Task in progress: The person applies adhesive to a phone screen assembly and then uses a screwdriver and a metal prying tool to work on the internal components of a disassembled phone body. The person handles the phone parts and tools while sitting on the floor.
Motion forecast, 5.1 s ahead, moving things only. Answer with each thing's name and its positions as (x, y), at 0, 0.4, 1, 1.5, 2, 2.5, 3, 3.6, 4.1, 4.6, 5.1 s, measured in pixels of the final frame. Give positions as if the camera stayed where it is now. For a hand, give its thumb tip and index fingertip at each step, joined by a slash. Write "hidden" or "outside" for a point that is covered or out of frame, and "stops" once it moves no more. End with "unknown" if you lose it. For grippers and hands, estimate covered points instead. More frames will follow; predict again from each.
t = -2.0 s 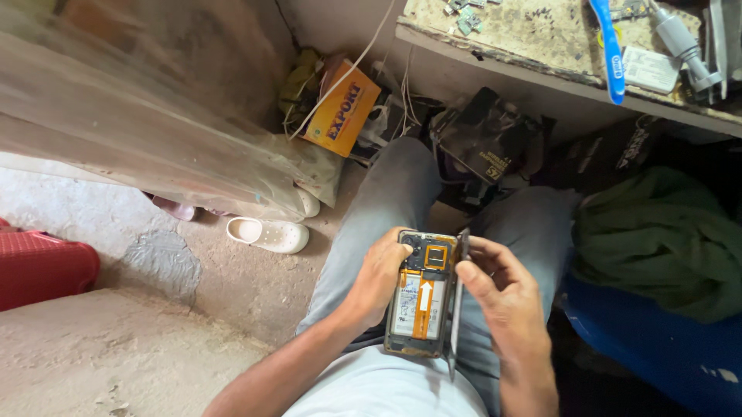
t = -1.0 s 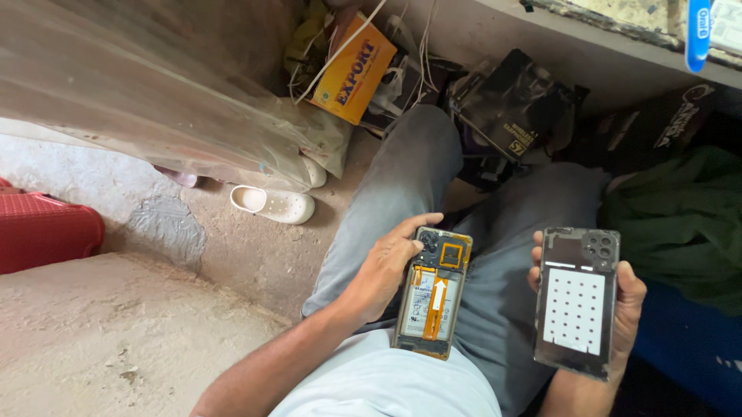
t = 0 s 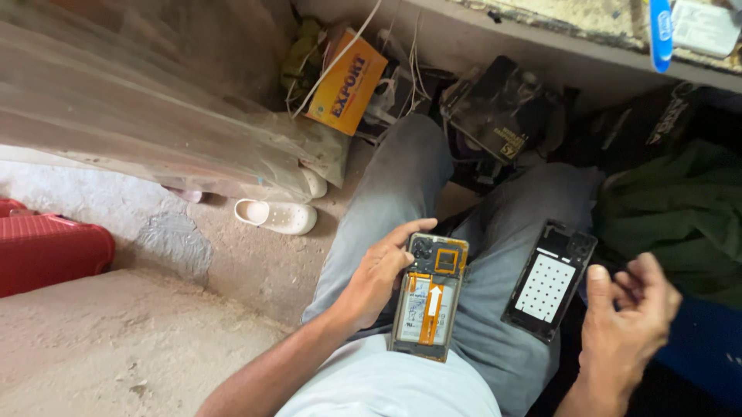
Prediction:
opened phone body with exposed battery: (428, 298) (428, 301) (429, 303) (427, 295) (400, 308) (399, 309) (400, 313) (399, 315) (399, 315) (394, 294) (369, 261)
left hand: (407, 260)/(433, 227) (416, 265)/(433, 227) (421, 269)/(432, 228) (417, 257)/(428, 222) (406, 250)/(418, 233) (406, 246)/(419, 238) (400, 248)/(415, 238) (398, 253)/(414, 238) (398, 254)/(413, 239) (403, 256)/(408, 227) (395, 289)/(387, 220)
right hand: (590, 271)/(631, 255) (437, 262)/(445, 229) (437, 260)/(442, 243) (438, 254)/(438, 230) (445, 255)/(432, 238) (442, 255)/(428, 239) (439, 255)/(423, 239) (441, 259)/(425, 241) (442, 260)/(427, 241) (441, 244)/(427, 227) (417, 242)/(414, 235)

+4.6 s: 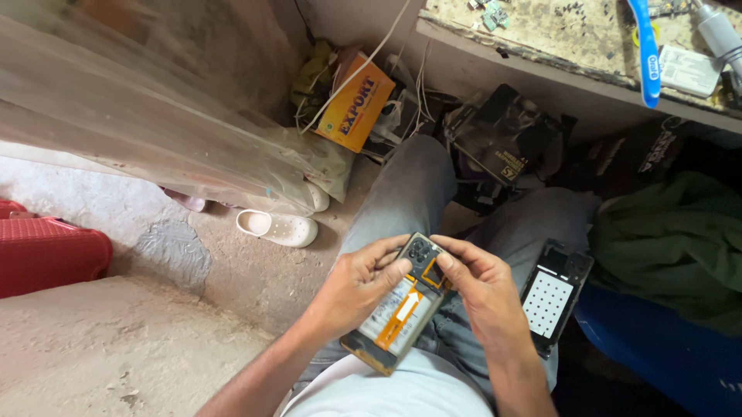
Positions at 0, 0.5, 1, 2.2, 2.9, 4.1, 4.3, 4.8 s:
opened phone body with exposed battery: (397, 305) (372, 273) (372, 291) (393, 269) (387, 292) stops
gray screwdriver: (720, 32) (720, 32) (720, 32) outside (464, 270) (446, 255) (444, 255) (425, 254)
left hand: (407, 268)/(412, 241) (398, 300)/(392, 234) (392, 262)/(401, 245) (393, 242)/(397, 220) (400, 269)/(398, 232) (400, 270)/(395, 229) (400, 270)/(395, 228) (401, 278)/(399, 234)
right hand: (443, 259)/(430, 242) (419, 257)/(416, 250) (421, 258)/(413, 249) outside (458, 273)/(459, 262) (433, 260)/(430, 237) (431, 259)/(430, 237) (422, 256)/(426, 248)

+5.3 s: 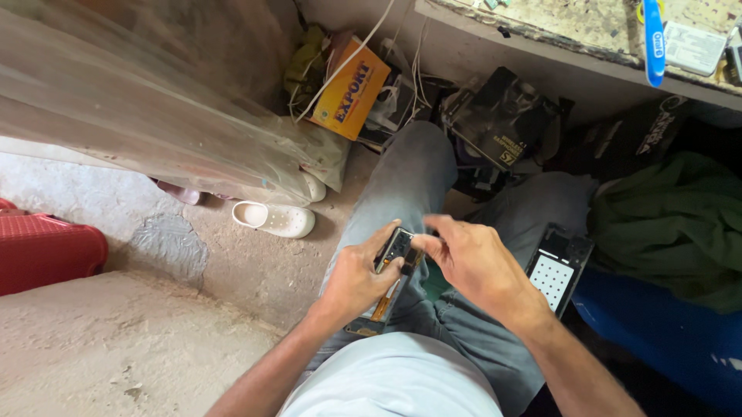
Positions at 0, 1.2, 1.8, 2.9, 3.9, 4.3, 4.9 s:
opened phone body with exposed battery: (384, 283) (385, 283) (385, 279) (384, 261) stops
gray screwdriver: (417, 236) (416, 236) (463, 228) outside outside (617, 3) outside
left hand: (398, 264)/(394, 222) (400, 265)/(394, 220) (395, 257)/(391, 219) (394, 238)/(394, 202) stops
right hand: (418, 245)/(422, 223) (418, 243)/(423, 224) (454, 229)/(457, 210) outside outside outside outside

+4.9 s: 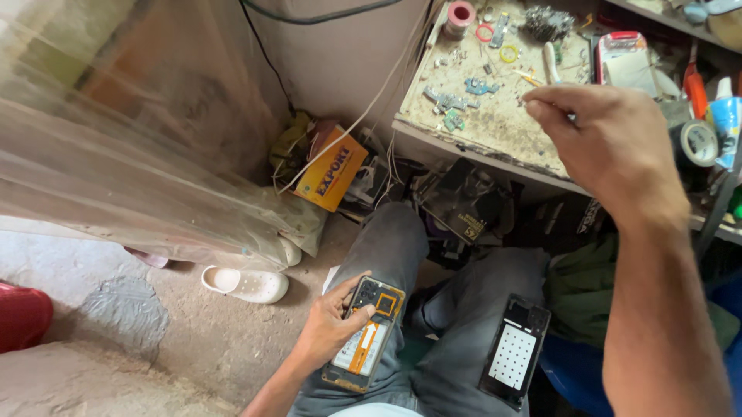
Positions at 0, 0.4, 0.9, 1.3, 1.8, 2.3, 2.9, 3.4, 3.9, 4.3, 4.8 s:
gray screwdriver: (568, 116) (424, 299) (407, 307) (403, 305) (397, 302) (400, 303) (406, 305) (513, 218) hidden hidden hidden
left hand: (372, 309)/(370, 275) (368, 319)/(360, 279) (369, 322)/(361, 279) (370, 321)/(362, 278) (372, 325)/(365, 280) (372, 324)/(365, 278) (373, 325)/(365, 278) (370, 323)/(365, 278) (368, 316)/(364, 281) (372, 317)/(370, 279) (373, 321)/(366, 279)
right hand: (527, 113)/(527, 94) (412, 305)/(415, 285) (387, 305)/(398, 294) (384, 305)/(395, 297) (386, 306)/(399, 298) (388, 308)/(396, 283) (394, 312)/(396, 293) (501, 224)/(501, 206) (513, 134)/(522, 143) (543, 115)/(546, 108) (471, 88)/(494, 35)

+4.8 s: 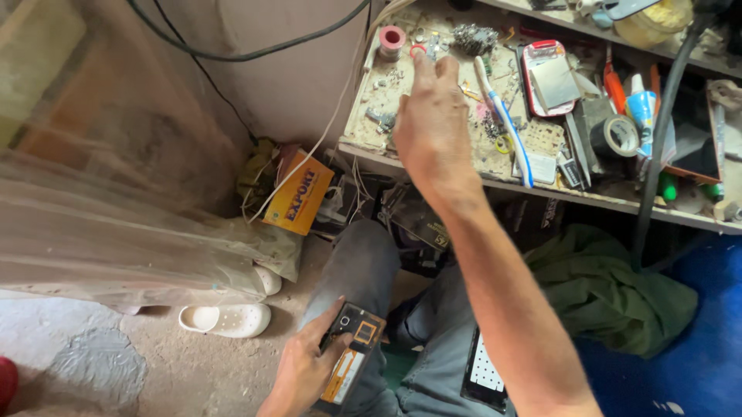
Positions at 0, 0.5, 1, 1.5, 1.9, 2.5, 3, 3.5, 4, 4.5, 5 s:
opened phone body with exposed battery: (344, 359) (342, 356) (346, 351) (345, 351) (350, 352) (348, 354) (351, 348) (355, 341) (360, 347) (352, 359) (354, 362)
gray screwdriver: hidden (501, 95) (556, 156) (558, 136) (566, 156) stops
blue and white toothbrush: (504, 117) (504, 117) (504, 117) (504, 117) (499, 118) (581, 113) (554, 130) stops
left hand: (348, 338)/(338, 297) (345, 339)/(335, 299) (361, 344)/(339, 299) (366, 365)/(335, 301) (370, 365)/(338, 306) (366, 370)/(340, 307) (361, 359)/(352, 299) (369, 355)/(356, 294) (388, 378)/(375, 304) (374, 344)/(369, 318) (375, 348)/(370, 323)
right hand: (410, 104)/(424, 54) (488, 100)/(503, 85) (541, 158)/(565, 159) (550, 153)/(560, 141) (511, 167)/(531, 163) (562, 153)/(596, 155) (320, 405)/(286, 361) outside (404, 337)/(394, 321) (406, 343)/(395, 328) (405, 346)/(395, 331)

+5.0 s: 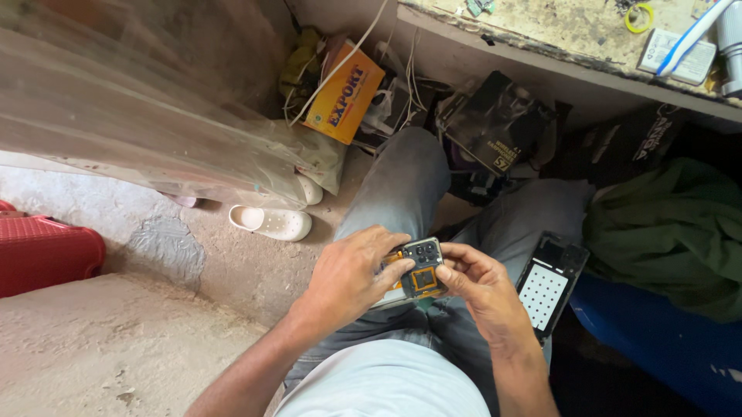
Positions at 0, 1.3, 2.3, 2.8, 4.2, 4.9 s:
opened phone body with exposed battery: (385, 276) (391, 273) (383, 277) (381, 268) (431, 286) (433, 286)
left hand: (410, 266)/(407, 240) (412, 281)/(408, 270) (400, 286)/(404, 267) (390, 276)/(395, 254) (424, 223)/(431, 210) (412, 228)/(430, 212)
right hand: (442, 269)/(432, 252) (433, 276)/(441, 262) (418, 283)/(434, 268) (413, 277)/(431, 264) (475, 245)/(463, 226) (474, 250)/(466, 228)

